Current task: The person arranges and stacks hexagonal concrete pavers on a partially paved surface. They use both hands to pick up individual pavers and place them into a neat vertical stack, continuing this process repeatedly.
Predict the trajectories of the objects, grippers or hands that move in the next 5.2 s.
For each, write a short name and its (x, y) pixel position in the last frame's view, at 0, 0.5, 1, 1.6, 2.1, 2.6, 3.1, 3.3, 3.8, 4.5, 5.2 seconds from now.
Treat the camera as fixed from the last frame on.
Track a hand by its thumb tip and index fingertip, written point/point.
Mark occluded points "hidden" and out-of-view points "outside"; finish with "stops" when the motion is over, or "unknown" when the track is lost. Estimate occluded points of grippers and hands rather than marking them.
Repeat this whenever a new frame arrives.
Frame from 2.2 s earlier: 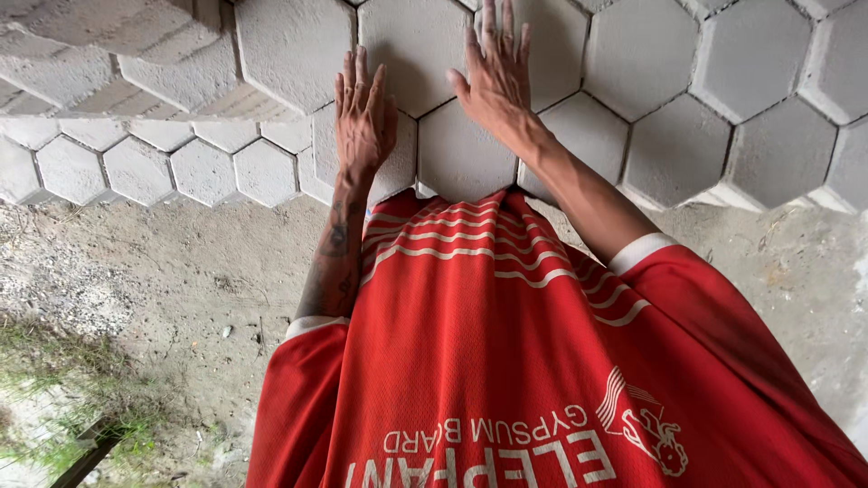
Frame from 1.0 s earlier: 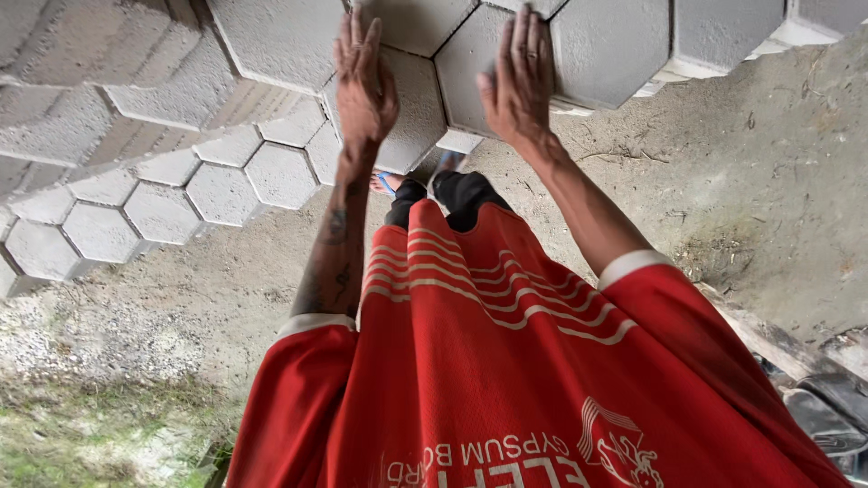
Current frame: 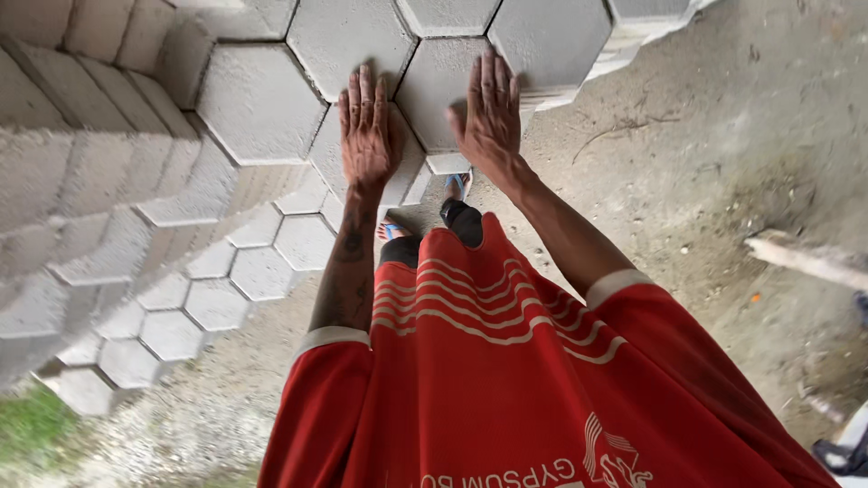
left hand: (394, 117)/(381, 76) (392, 111)/(382, 77) (397, 105)/(384, 67) (396, 104)/(383, 69) (317, 109)/(311, 77) (299, 120)/(294, 83) (299, 119)/(291, 81) (288, 121)/(286, 86) (276, 126)/(271, 93) (269, 117)/(258, 85) (270, 105)/(255, 68)
right hand: (446, 106)/(478, 58) (444, 92)/(465, 42) (447, 92)/(479, 41) (444, 114)/(497, 79) (434, 125)/(471, 86) (395, 143)/(405, 92) (367, 164)/(374, 100) (351, 208)/(340, 162) (337, 237)/(328, 191) (365, 35)/outside (317, 8)/outside

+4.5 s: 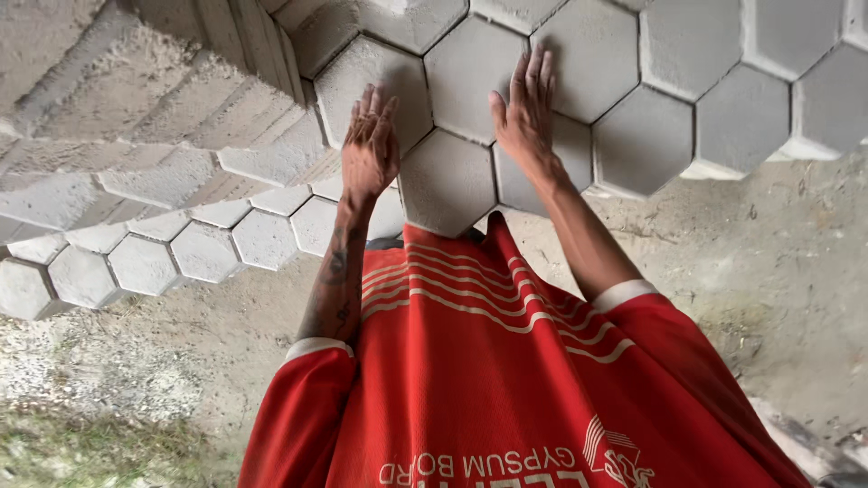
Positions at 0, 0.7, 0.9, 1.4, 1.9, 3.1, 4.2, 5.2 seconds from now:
left hand: (387, 126)/(394, 97) (395, 117)/(399, 83) (398, 119)/(397, 95) (360, 169)/(353, 143) (336, 217)/(319, 186) (312, 221)/(303, 182) (417, 251)/(426, 212) (517, 220)/(527, 184)
right hand: (495, 92)/(527, 51) (466, 54)/(495, 5) (439, 96)/(435, 45) (423, 126)/(436, 76) (356, 110)/(367, 57) (340, 150)/(340, 94) (462, 238)/(499, 217) (567, 233)/(583, 209)

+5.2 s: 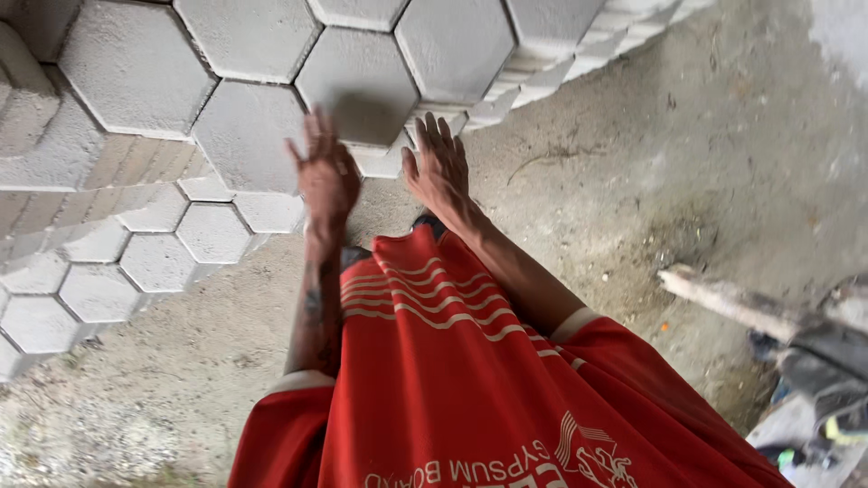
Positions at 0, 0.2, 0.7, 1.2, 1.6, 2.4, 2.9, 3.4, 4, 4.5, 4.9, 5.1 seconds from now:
grey hexagonal concrete paver: hidden hidden hidden hidden hidden hidden hidden outside outside (234, 257) (234, 194) (234, 181)
left hand: (339, 149)/(331, 105) (404, 172)/(380, 128) (311, 190)/(301, 168) (193, 258)/(167, 229) unknown
right hand: (401, 150)/(418, 120) (439, 122)/(455, 72) (365, 170)/(364, 146) (228, 233)/(263, 190) outside unknown

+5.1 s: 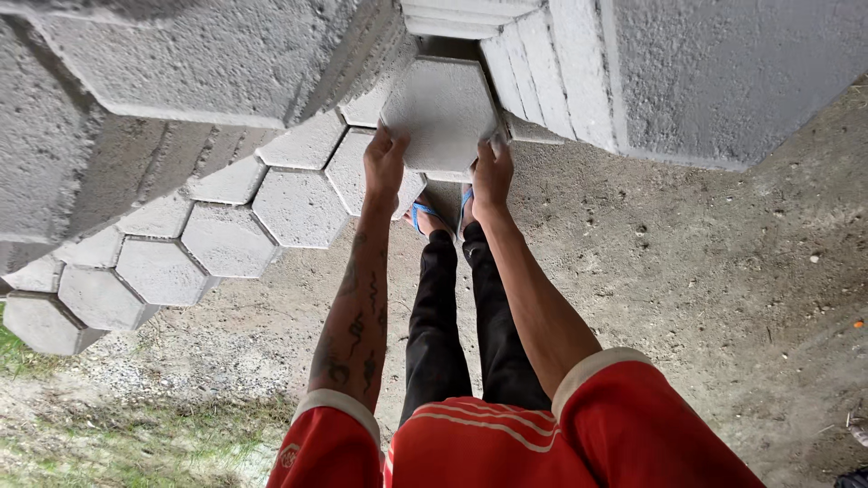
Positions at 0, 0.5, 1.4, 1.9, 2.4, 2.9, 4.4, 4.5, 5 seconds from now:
grey hexagonal concrete paver: (439, 115) (438, 100) (439, 62) (439, 62) (439, 62) (439, 62) (439, 62) (439, 62) hidden
grey hexagonal concrete paver: hidden hidden hidden hidden hidden hidden (444, 131) (445, 126) (444, 101)
left hand: (409, 132)/(397, 109) (395, 116)/(384, 110) (278, 376)/(305, 309) unknown
right hand: (480, 138)/(493, 125) (481, 129)/(473, 139) (459, 285)/(437, 247) unknown

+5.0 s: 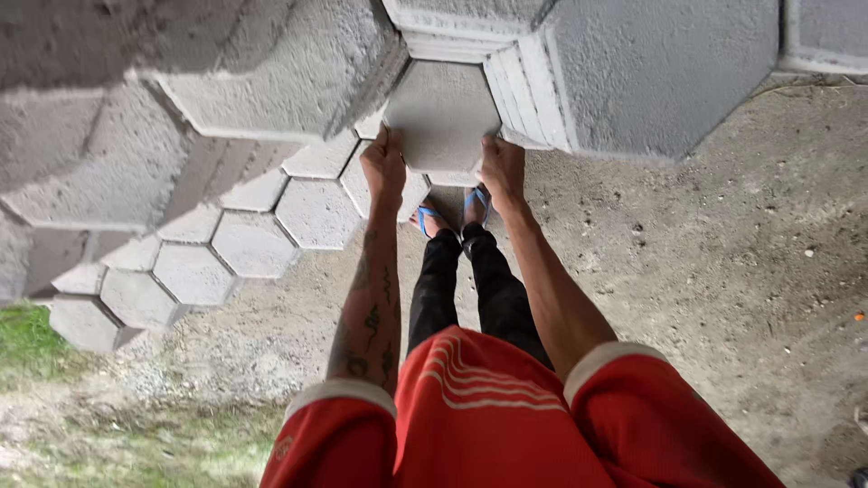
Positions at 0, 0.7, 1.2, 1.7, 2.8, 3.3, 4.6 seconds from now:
grey hexagonal concrete paver: (442, 117) (438, 98) stops
left hand: (394, 135)/(389, 124) (422, 310)/(416, 295) outside/(229, 355) unknown
right hand: (486, 144)/(476, 152) (529, 264)/(520, 251) (468, 302)/(442, 243) unknown

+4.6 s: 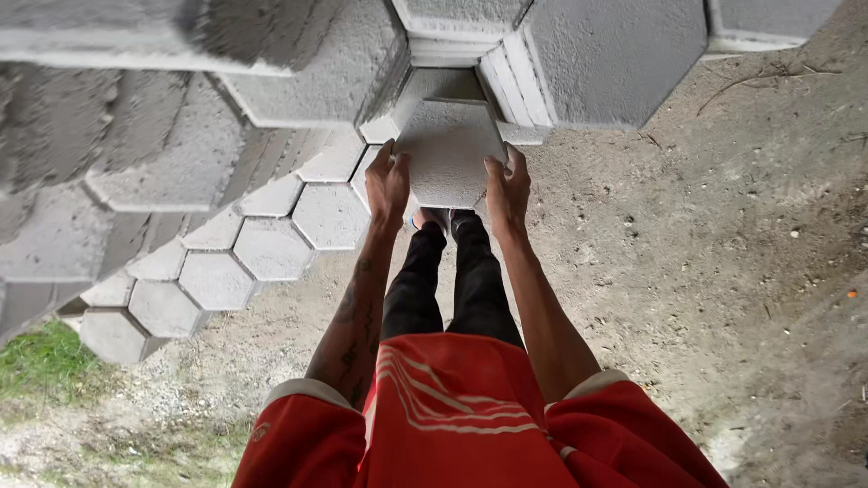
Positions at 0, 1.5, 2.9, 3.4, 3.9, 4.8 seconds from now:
grey hexagonal concrete paver: hidden outside outside outside outside (369, 70)
left hand: (404, 162)/(395, 142) (375, 240)/(380, 223) outside outside outside/(39, 234) (208, 331)/(156, 243)
right hand: (488, 158)/(502, 143) (474, 204)/(491, 192) unknown

